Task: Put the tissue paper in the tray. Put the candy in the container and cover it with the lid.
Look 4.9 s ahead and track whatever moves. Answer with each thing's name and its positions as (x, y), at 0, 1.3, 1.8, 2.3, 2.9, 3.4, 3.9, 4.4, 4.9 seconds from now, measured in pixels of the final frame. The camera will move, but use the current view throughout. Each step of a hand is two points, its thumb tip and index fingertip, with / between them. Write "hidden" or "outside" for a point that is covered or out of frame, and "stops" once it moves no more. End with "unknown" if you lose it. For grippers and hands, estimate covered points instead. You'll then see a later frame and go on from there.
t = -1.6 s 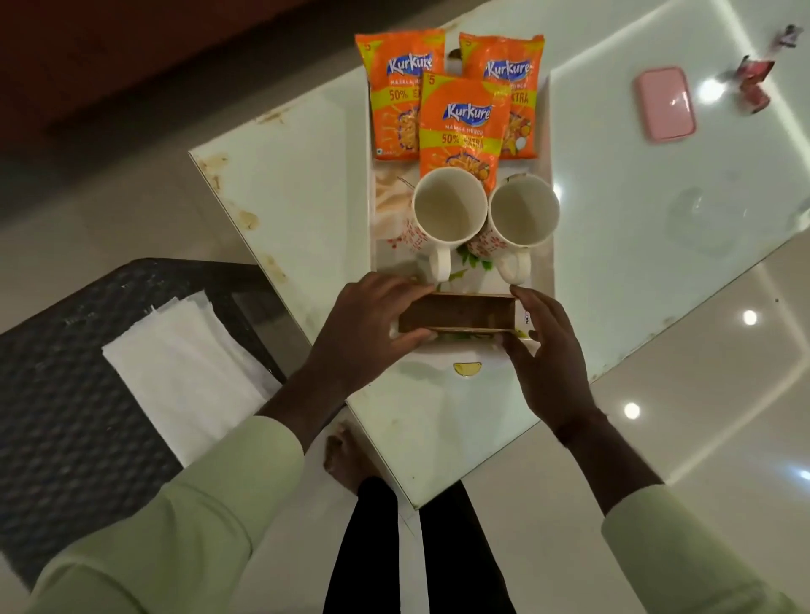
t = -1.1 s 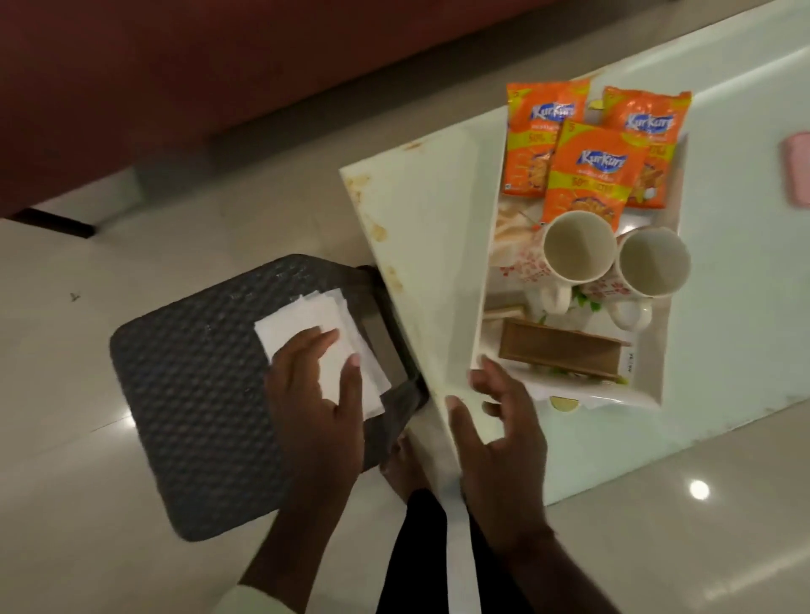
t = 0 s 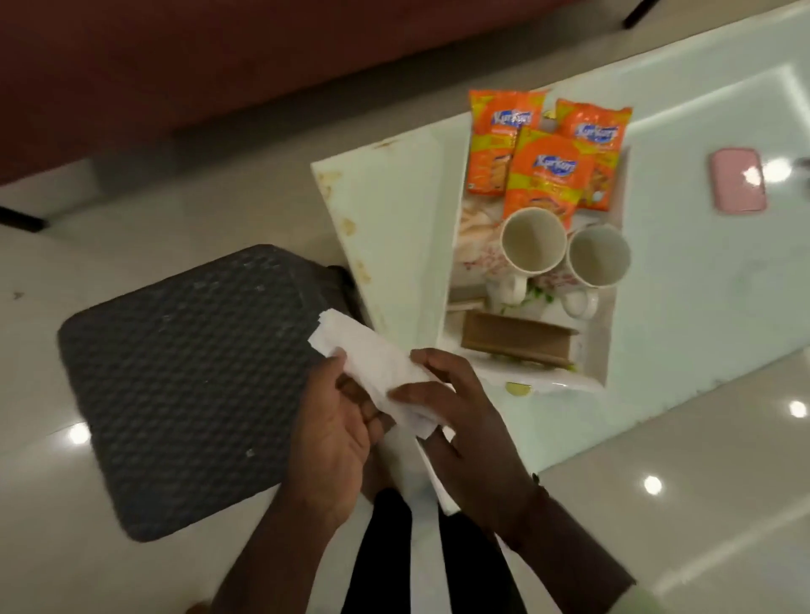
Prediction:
white tissue paper: (380, 373) (581, 339) stops
left hand: (347, 351)/(373, 338) (519, 336)/(483, 326) (721, 536)/(653, 399) (796, 524)/(707, 392) outside (568, 419)/(546, 403) (510, 384)/(525, 377) (493, 382)/(500, 376) (412, 299)/(410, 295)
right hand: (416, 420)/(394, 391) (603, 392)/(621, 346) outside outside outside outside/(777, 48) (564, 86)/(566, 110) (568, 74)/(559, 102) (678, 139)/(642, 175)

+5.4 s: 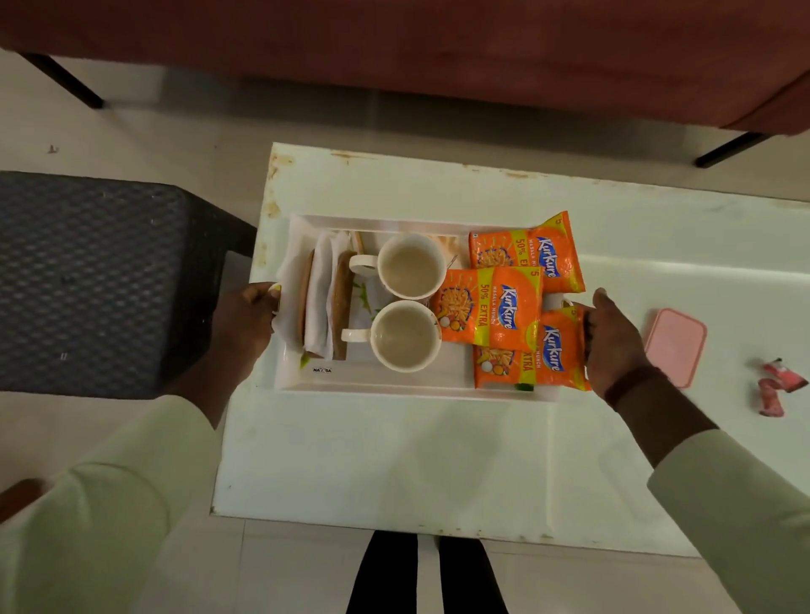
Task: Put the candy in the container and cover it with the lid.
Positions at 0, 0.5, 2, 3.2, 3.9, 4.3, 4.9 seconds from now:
wrapped candies: (778, 385) (778, 385) (778, 385) (778, 385) (778, 385) (712, 386) (759, 432)
clear plastic container: (649, 472) (649, 472) (649, 472) (649, 472) (649, 472) (672, 438) (666, 437)
left hand: (276, 286)/(281, 286) (266, 277)/(242, 249) outside (808, 563)/(729, 433) (740, 525)/(679, 419) (744, 502)/(693, 399) (728, 498)/(695, 399)
right hand: (595, 290)/(556, 305) (599, 312)/(629, 297) outside outside (758, 402)/outside (729, 380)/(735, 377) (799, 404)/outside

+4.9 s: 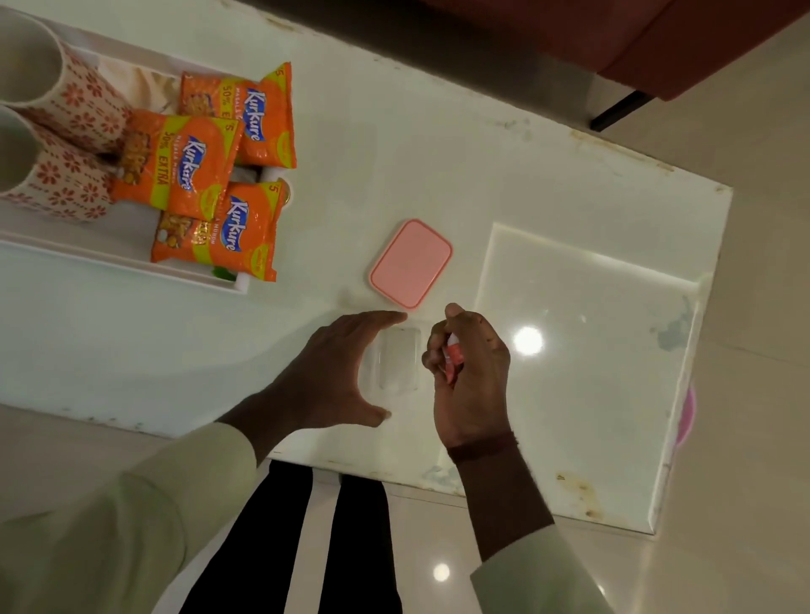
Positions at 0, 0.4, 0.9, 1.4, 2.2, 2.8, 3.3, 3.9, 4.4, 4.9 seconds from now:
wrapped candies: (453, 357) (426, 359) (405, 352) (405, 352) (405, 352) hidden hidden hidden hidden hidden
pink lid: (410, 263) (410, 263) (410, 263) (410, 263) (419, 279) (411, 363) (408, 365) stops
left hand: (397, 417)/(399, 314) (395, 418)/(400, 312) (396, 417)/(399, 315) (397, 415)/(398, 315) (395, 414)/(389, 315) (394, 417)/(389, 319) (382, 433)/(386, 313) (380, 327)/(381, 322) (385, 323)/(381, 318) (378, 395)/(369, 396)
right hand: (444, 312)/(446, 341) (479, 301)/(431, 329) (496, 312)/(441, 338) (411, 252)/(423, 259) (423, 286)/(420, 281) (427, 389)/(396, 359) (398, 409)/(391, 360) (444, 332)/(448, 322) (437, 334)/(435, 330) (425, 391)/(425, 391)

